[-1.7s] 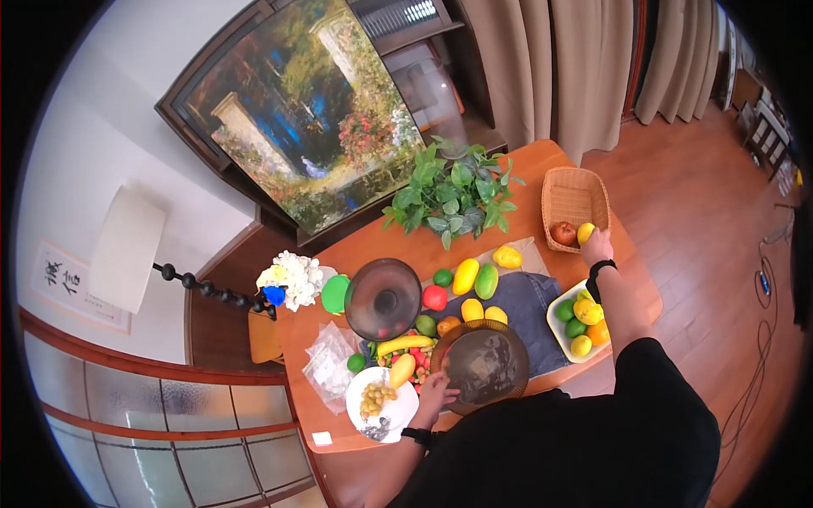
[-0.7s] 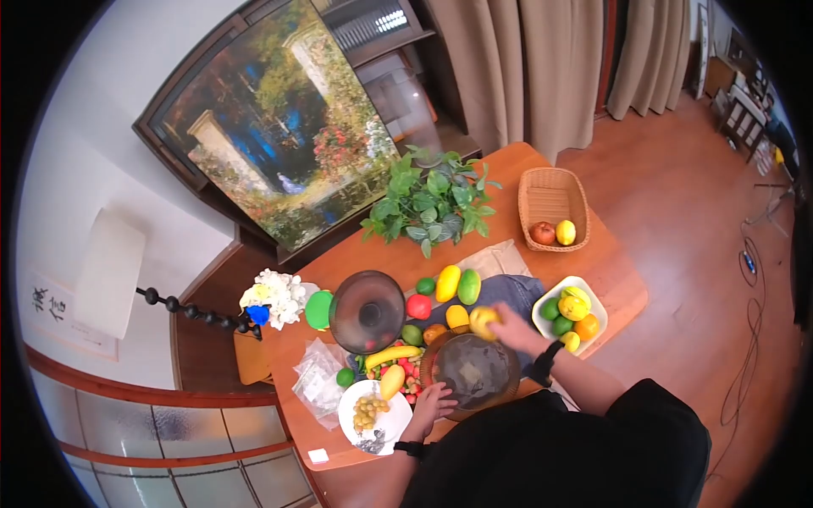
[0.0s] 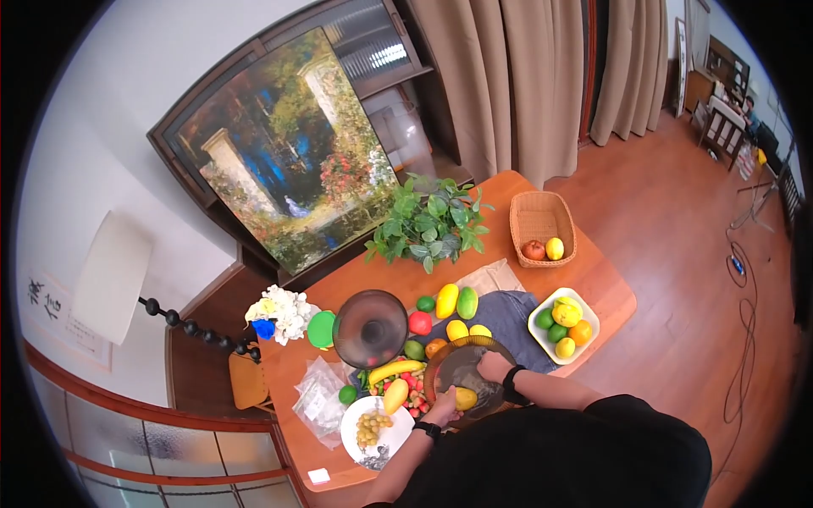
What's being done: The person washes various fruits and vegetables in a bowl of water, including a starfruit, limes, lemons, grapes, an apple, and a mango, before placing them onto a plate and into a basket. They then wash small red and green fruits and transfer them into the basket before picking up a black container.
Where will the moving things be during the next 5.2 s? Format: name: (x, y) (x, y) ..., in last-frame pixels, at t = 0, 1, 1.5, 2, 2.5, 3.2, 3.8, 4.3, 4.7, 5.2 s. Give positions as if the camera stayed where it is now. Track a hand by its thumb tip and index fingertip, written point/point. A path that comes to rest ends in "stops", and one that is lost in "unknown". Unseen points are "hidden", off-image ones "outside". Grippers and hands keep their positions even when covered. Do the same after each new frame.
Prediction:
yellow lemon: (555, 249) (555, 249) (554, 250) (545, 264) (536, 282) stops
wicker basket: (542, 229) (541, 227) (539, 229) (528, 245) (514, 265) stops
right hand: (481, 363)/(482, 364) (536, 256)/(533, 260) (535, 263)/(534, 262) (535, 290)/(532, 285) (527, 299)/(524, 296) (474, 362)/(474, 361) (461, 381)/(461, 401) (453, 389)/(456, 390) (463, 375)/(466, 391) (459, 380)/(459, 379)

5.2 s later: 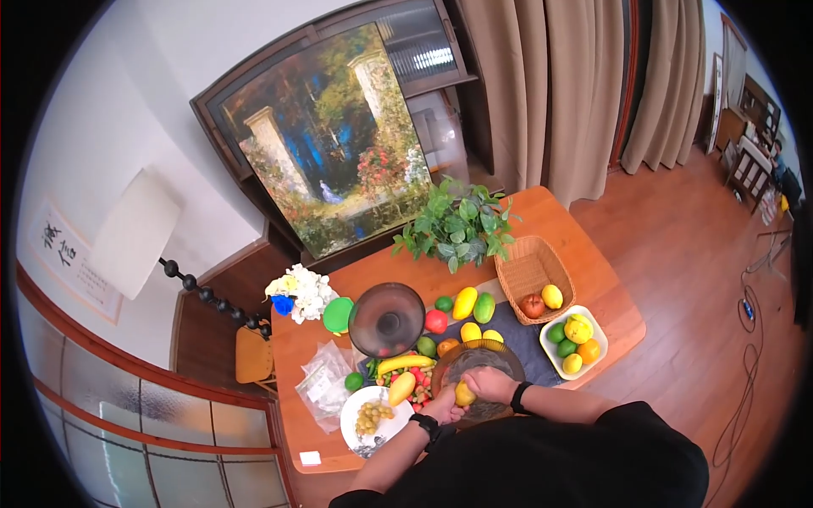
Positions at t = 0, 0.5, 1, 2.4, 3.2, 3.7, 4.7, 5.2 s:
yellow starfruit: (465, 392) (463, 390) (466, 389) (474, 383) (469, 386) (463, 392) (528, 280) (519, 277)
left hand: (459, 381)/(469, 395) (452, 375)/(453, 384) (465, 380)/(473, 384) (481, 391)/(471, 369) (461, 377)/(471, 387) (456, 373)/(466, 389) (451, 382)/(448, 379) (446, 388)/(447, 386)
right hand: (468, 379)/(468, 378) (468, 374)/(468, 387) (475, 373)/(473, 389) (467, 362)/(458, 375) (465, 376)/(466, 381) (467, 408)/(460, 384) (532, 280)/(539, 271) (486, 315)/(475, 303)

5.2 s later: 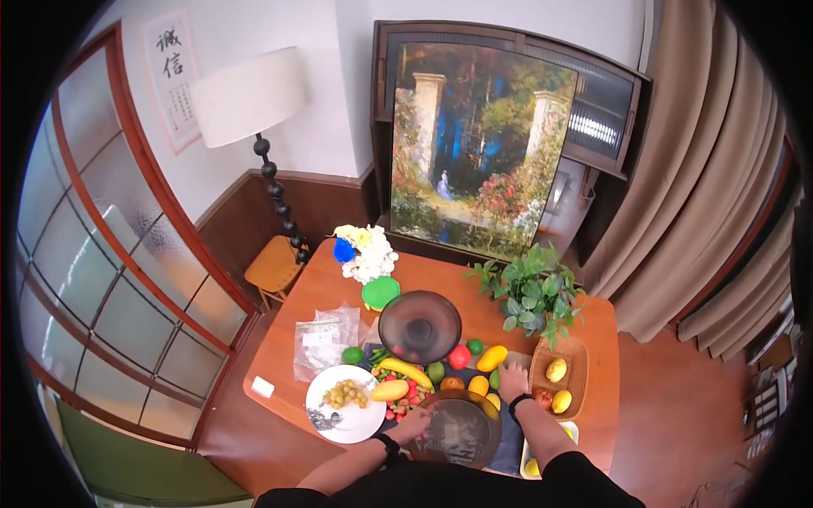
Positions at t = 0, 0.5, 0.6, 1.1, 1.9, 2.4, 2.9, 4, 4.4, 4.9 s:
green mango: (495, 378) (513, 378) (502, 387) (443, 428) (446, 431) (445, 428) (447, 440) (440, 435) (443, 439) (454, 445)
left hand: (430, 418)/(431, 417) (445, 416)/(446, 418) (450, 412)/(451, 415) (445, 429)/(438, 423) (449, 416)/(440, 425) (445, 412)/(442, 433) (449, 423)/(442, 431) (441, 428)/(431, 434) (441, 422)/(438, 432) (451, 423)/(443, 425)
right hand: (503, 381)/(502, 365) (506, 388)/(520, 373) (502, 398)/(508, 389) (471, 435)/(474, 431) (434, 444)/(442, 434) (438, 441)/(454, 423) (446, 452)/(443, 451) (456, 428)/(454, 426) (452, 423)/(448, 423) (453, 439)/(448, 446)

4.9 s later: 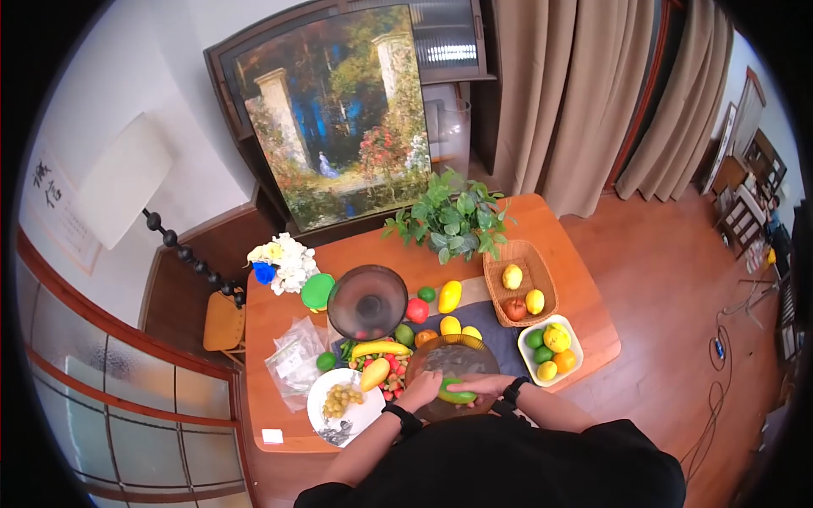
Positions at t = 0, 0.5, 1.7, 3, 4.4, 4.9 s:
green mango: (456, 391) (503, 294) stops
small yellow mango: hidden hidden (450, 321) (449, 387) (435, 380) (442, 383)
right hand: (449, 387)/(451, 396) (498, 306)/(513, 296) (447, 336)/(450, 318) (444, 372)/(439, 391) (445, 363)/(447, 365) (442, 368)/(440, 367)

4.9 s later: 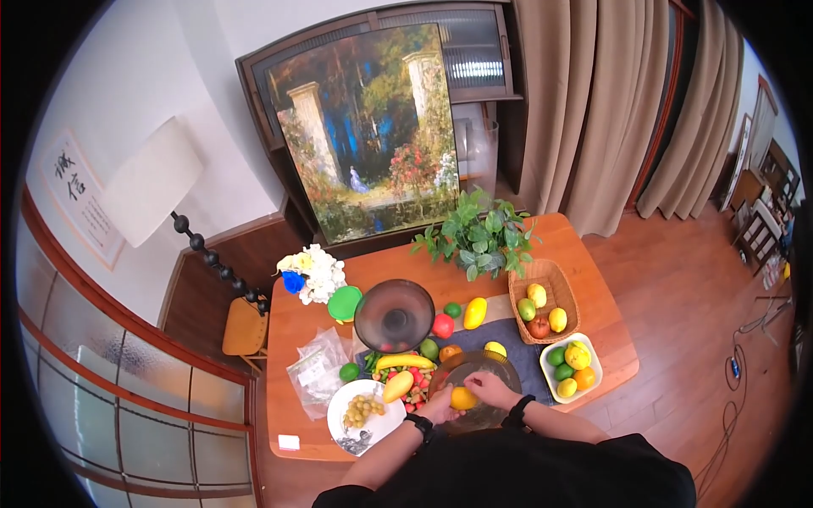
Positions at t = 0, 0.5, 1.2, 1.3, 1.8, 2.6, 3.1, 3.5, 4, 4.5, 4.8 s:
small yellow mango: (464, 398) (470, 394) (549, 308) stops
yellow lemon: (494, 351) (494, 351) (494, 351) (494, 347) (491, 334) (455, 407) (467, 403) (460, 393) (466, 402) (458, 394) (458, 400)
left hand: (452, 383)/(463, 391) (457, 382)/(459, 396) (453, 395)/(449, 389) (454, 395)/(449, 390) (452, 394)/(452, 391) (458, 393)/(460, 400) (469, 391)/(467, 394) (458, 381)/(461, 389) (466, 390)/(459, 392) (452, 378)/(466, 388) (459, 386)/(461, 388)
right hand: (466, 382)/(464, 381) (472, 381)/(471, 385) (522, 326)/(518, 315) (498, 344)/(495, 334) (491, 343)/(495, 333) (476, 382)/(474, 386) (466, 383)/(461, 405) (468, 375)/(468, 387) (467, 390)/(462, 407) (467, 380)/(457, 393) (483, 380)/(485, 385)

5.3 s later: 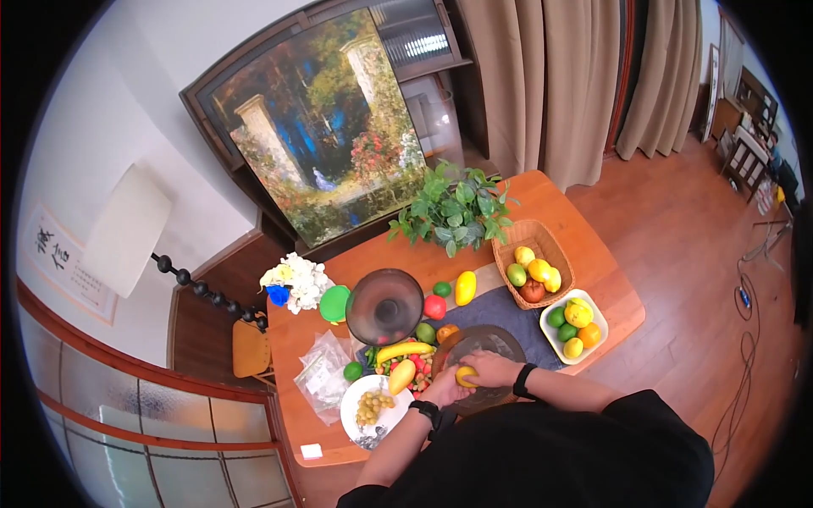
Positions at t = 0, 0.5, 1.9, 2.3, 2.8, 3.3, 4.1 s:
yellow lemon: (466, 376) (501, 306) (544, 259) stops
green lime: (442, 290) (442, 290) (442, 290) (442, 290) (442, 290) (442, 290) (478, 385)
red apple: (434, 307) (434, 307) (434, 307) (434, 305) (463, 365) (488, 319) (483, 308)
left hand: (458, 364)/(471, 371) (462, 364)/(467, 369) (440, 388)/(446, 388) (440, 384)/(446, 384) (450, 352)/(470, 359) (453, 359)/(462, 363) (473, 373)/(473, 376)
right hand: (465, 372)/(462, 359) (504, 314)/(504, 295) (436, 320)/(427, 292) (440, 316)/(438, 292) (465, 382)/(466, 350) (481, 332)/(490, 310) (484, 393)/(475, 373)

